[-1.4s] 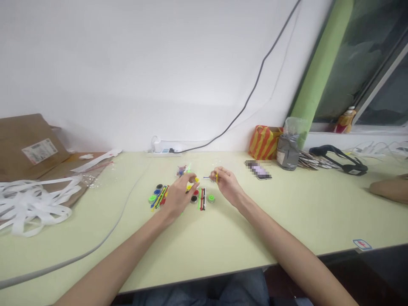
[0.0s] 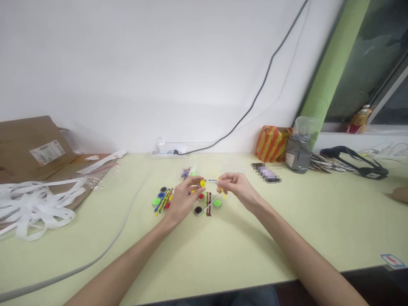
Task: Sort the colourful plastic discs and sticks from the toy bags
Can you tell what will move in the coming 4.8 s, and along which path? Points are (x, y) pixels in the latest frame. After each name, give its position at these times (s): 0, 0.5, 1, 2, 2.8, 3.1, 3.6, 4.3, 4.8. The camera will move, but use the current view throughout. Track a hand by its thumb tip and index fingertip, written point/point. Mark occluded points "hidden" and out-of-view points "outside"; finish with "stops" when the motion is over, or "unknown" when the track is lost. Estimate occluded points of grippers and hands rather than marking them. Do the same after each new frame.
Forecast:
yellow plastic disc: (203, 183) (209, 192) (222, 175) hidden hidden hidden (225, 185) stops
yellow plastic stick: (224, 190) (207, 190) (227, 174) hidden hidden hidden hidden (224, 183) (224, 183)
green plastic disc: (217, 203) (217, 203) (217, 203) (217, 203) (217, 203) (217, 203) (217, 203) (217, 203) (211, 195)
green plastic stick: (205, 204) (205, 204) (205, 204) (205, 204) (205, 203) (205, 199) (213, 191) (233, 175) (219, 183)
left hand: (205, 187)/(205, 180) (208, 194)/(212, 193) (206, 194)/(207, 175) (202, 202)/(198, 202) (190, 194)/(201, 196) (188, 193)/(200, 195) (186, 190)/(198, 190) (213, 204)/(222, 197) (210, 195)/(214, 186)
right hand: (216, 185)/(215, 187) (210, 193)/(214, 193) (221, 177)/(221, 179) (207, 201)/(208, 200) (206, 199)/(206, 202) (202, 199)/(204, 204) (212, 184)/(214, 188) (229, 179)/(226, 176) (214, 189)/(217, 190)

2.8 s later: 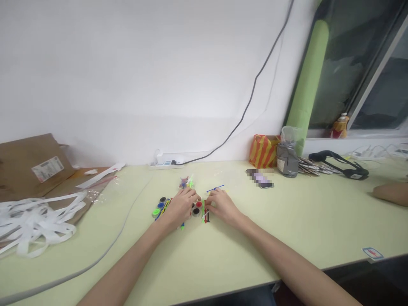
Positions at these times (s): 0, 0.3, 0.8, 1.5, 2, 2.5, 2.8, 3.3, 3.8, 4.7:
green plastic disc: (216, 209) (216, 209) (216, 209) (216, 209) (209, 202) (203, 195) (203, 197) (206, 198) (206, 206) (225, 198)
green plastic stick: (203, 211) (203, 208) (211, 199) (228, 183) (215, 191) (214, 190) (209, 193) (203, 195) (204, 204) (226, 196)
left hand: (189, 203)/(200, 205) (188, 202)/(199, 204) (186, 199)/(197, 199) (211, 211)/(219, 205) (209, 203)/(211, 194) (206, 200)/(205, 194) (208, 201)/(206, 195) (211, 203)/(209, 198) (203, 207)/(211, 205) (188, 194)/(194, 195)
right hand: (205, 207)/(205, 210) (201, 208)/(204, 212) (210, 193)/(212, 196) (226, 187)/(222, 185) (211, 197)/(214, 198) (212, 193)/(207, 195) (210, 193)/(206, 195) (209, 196)/(210, 196) (205, 205)/(213, 205) (226, 197)/(224, 193)

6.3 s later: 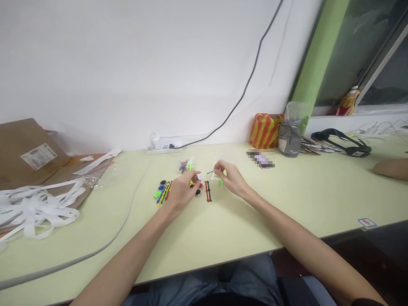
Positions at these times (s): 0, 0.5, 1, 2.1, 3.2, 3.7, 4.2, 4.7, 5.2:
white plastic disc: (200, 177) (203, 180) (204, 181) (227, 177) hidden hidden hidden hidden hidden
white plastic stick: (213, 177) (209, 177) (202, 180) (227, 177) hidden hidden hidden hidden hidden
black plastic disc: (198, 192) (198, 192) (198, 192) (198, 192) (197, 190) (197, 182) (201, 179) (202, 180) (204, 181)
black plastic stick: (209, 191) (209, 191) (209, 191) (209, 191) (209, 191) (211, 182) (210, 176) (208, 179) (204, 179)
left hand: (198, 181)/(201, 176) (207, 185)/(208, 181) (203, 184)/(210, 183) (199, 181)/(204, 176) (199, 193)/(198, 191) (198, 185)/(198, 182) (206, 183)/(205, 180) (208, 184)/(208, 180) (210, 185)/(210, 181)
right hand: (215, 171)/(215, 174) (206, 180)/(209, 179) (203, 183)/(208, 181) (224, 183)/(225, 184) (209, 189)/(207, 190) (209, 179)/(210, 181) (207, 178)/(209, 175) (204, 180)/(209, 180) (206, 177)/(210, 181)

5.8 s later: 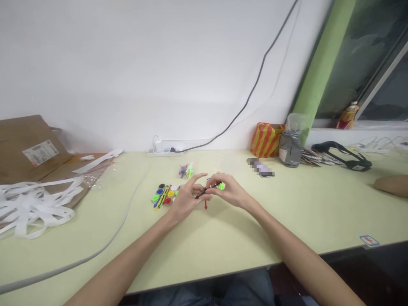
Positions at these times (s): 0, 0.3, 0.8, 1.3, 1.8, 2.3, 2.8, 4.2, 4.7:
black plastic disc: (205, 191) (232, 207) (234, 204) hidden hidden hidden hidden hidden hidden
black plastic stick: (204, 192) (230, 210) (233, 204) hidden hidden hidden hidden hidden hidden
red plastic disc: (199, 191) (199, 191) (200, 188) (197, 182) (192, 178) (202, 183) (203, 184) (235, 213) (234, 203)
red plastic stick: (205, 202) (205, 202) (205, 202) (207, 197) (205, 192) (202, 182) (199, 181) (236, 213) (235, 201)
left hand: (212, 195)/(208, 176) (199, 188)/(203, 181) (201, 189)/(201, 188) (202, 183)/(199, 181) (201, 179)/(194, 178) (211, 186)/(208, 185) (206, 182)/(206, 187) (186, 177)/(191, 178) (187, 185)/(192, 187)
right hand: (208, 188)/(209, 188) (230, 205)/(231, 204) (233, 205)/(244, 200) (211, 194)/(208, 197) (203, 191)/(203, 193) (206, 182)/(206, 185) (207, 190)/(202, 186) (233, 222)/(236, 213) (228, 200)/(234, 194)

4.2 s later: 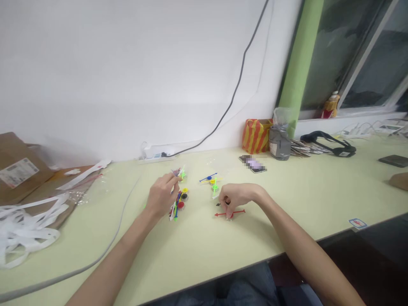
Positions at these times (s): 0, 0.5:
red plastic disc: (229, 214) (227, 203)
red plastic stick: (229, 213) (228, 202)
left hand: (177, 183)/(183, 183) (179, 191)/(185, 192)
right hand: (227, 223)/(230, 214) (222, 201)/(226, 194)

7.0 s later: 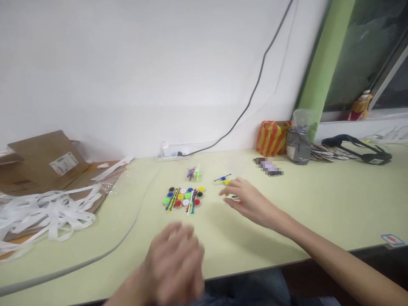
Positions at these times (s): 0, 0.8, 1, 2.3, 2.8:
yellow plastic disc: (201, 190) (206, 191) (204, 188) (196, 181) (196, 181)
left hand: (195, 263)/(198, 259) (196, 188)/(202, 181) (196, 187)/(202, 181) (198, 185)/(198, 182) (198, 185)/(198, 181)
right hand: (225, 198)/(221, 197) (212, 190)/(207, 191) (207, 189)/(204, 191) (206, 178)/(210, 183) (206, 178)/(207, 180)

